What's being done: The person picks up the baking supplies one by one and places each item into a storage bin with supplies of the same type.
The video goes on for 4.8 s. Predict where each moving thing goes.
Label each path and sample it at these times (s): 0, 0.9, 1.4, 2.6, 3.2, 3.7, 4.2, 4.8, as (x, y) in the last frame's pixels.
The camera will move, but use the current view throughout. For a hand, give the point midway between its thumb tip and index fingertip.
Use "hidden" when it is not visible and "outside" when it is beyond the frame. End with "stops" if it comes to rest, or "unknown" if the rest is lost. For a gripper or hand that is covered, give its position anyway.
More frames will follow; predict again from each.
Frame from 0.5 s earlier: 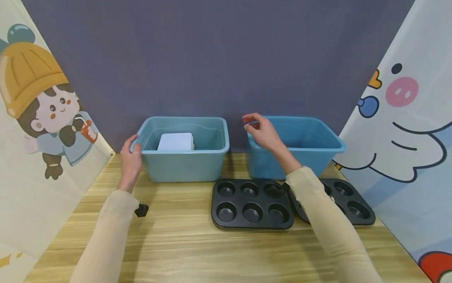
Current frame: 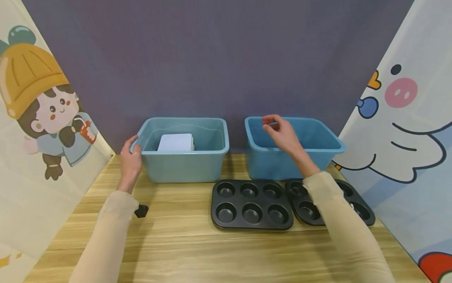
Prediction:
left hand: (135, 139) (135, 139) (135, 139) (135, 139) (134, 138) (133, 139) (129, 142) (128, 152)
right hand: (265, 122) (306, 125) (331, 131) (343, 141) stops

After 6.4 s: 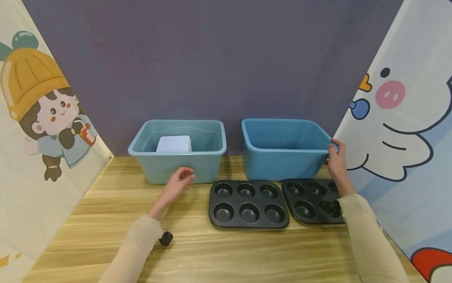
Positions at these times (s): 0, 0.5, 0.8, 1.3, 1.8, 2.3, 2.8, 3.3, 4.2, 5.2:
black six-cup muffin pan: (249, 204) (249, 204) (249, 204) (248, 204) (249, 204) (248, 203) (248, 201) (250, 199) (253, 196) (256, 170)
left hand: (194, 174) (209, 178) (216, 182) (218, 186) (223, 191) (222, 188) (222, 180) (226, 173) (232, 168) (234, 146)

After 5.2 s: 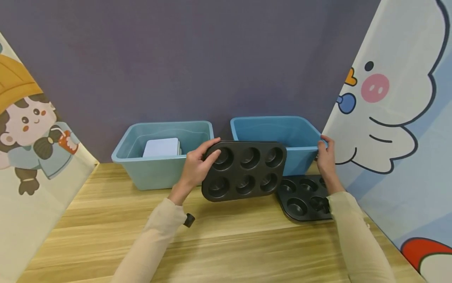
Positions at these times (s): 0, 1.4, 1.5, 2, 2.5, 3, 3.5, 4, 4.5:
black six-cup muffin pan: (246, 171) (265, 127) (267, 124) (273, 114) (275, 112) (277, 116) (278, 127) (280, 137) (278, 138)
left hand: (221, 147) (238, 105) (240, 103) (245, 93) (250, 92) (258, 98) (260, 107) (265, 120) (260, 127)

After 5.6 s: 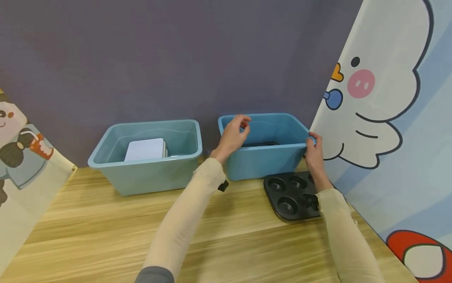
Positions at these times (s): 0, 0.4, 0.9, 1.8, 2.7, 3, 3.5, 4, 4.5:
left hand: (253, 123) (257, 128) (263, 136) (272, 162) (271, 178) (271, 180) (272, 182) stops

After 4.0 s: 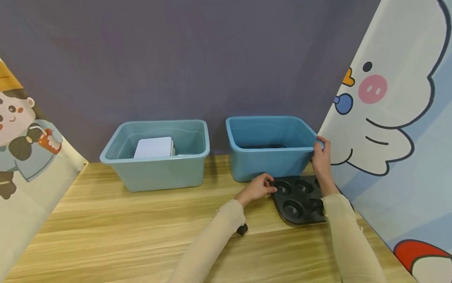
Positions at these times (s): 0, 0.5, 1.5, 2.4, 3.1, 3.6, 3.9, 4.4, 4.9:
black six-cup muffin pan: (309, 200) (309, 200) (290, 201) (279, 202) (270, 197) (268, 192) (266, 189) (268, 188) (265, 184)
left hand: (278, 186) (279, 187) (259, 190) (247, 192) (242, 182) (241, 175) (239, 168) (242, 165) (239, 160)

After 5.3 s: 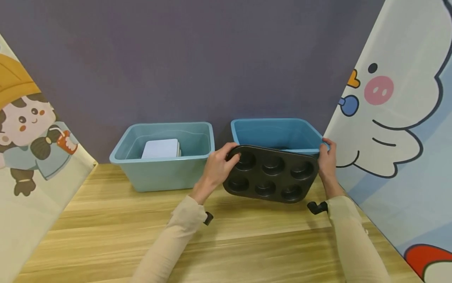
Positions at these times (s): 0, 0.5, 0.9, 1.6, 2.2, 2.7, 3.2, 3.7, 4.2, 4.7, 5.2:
black six-cup muffin pan: (270, 174) (268, 155) (264, 150) (268, 127) (274, 113) (275, 114) (282, 126) (278, 140) (277, 142) (270, 148) (270, 148)
left hand: (241, 151) (237, 129) (236, 122) (233, 104) (238, 91) (242, 94) (254, 108) (257, 124) (253, 133) (251, 133) (245, 136)

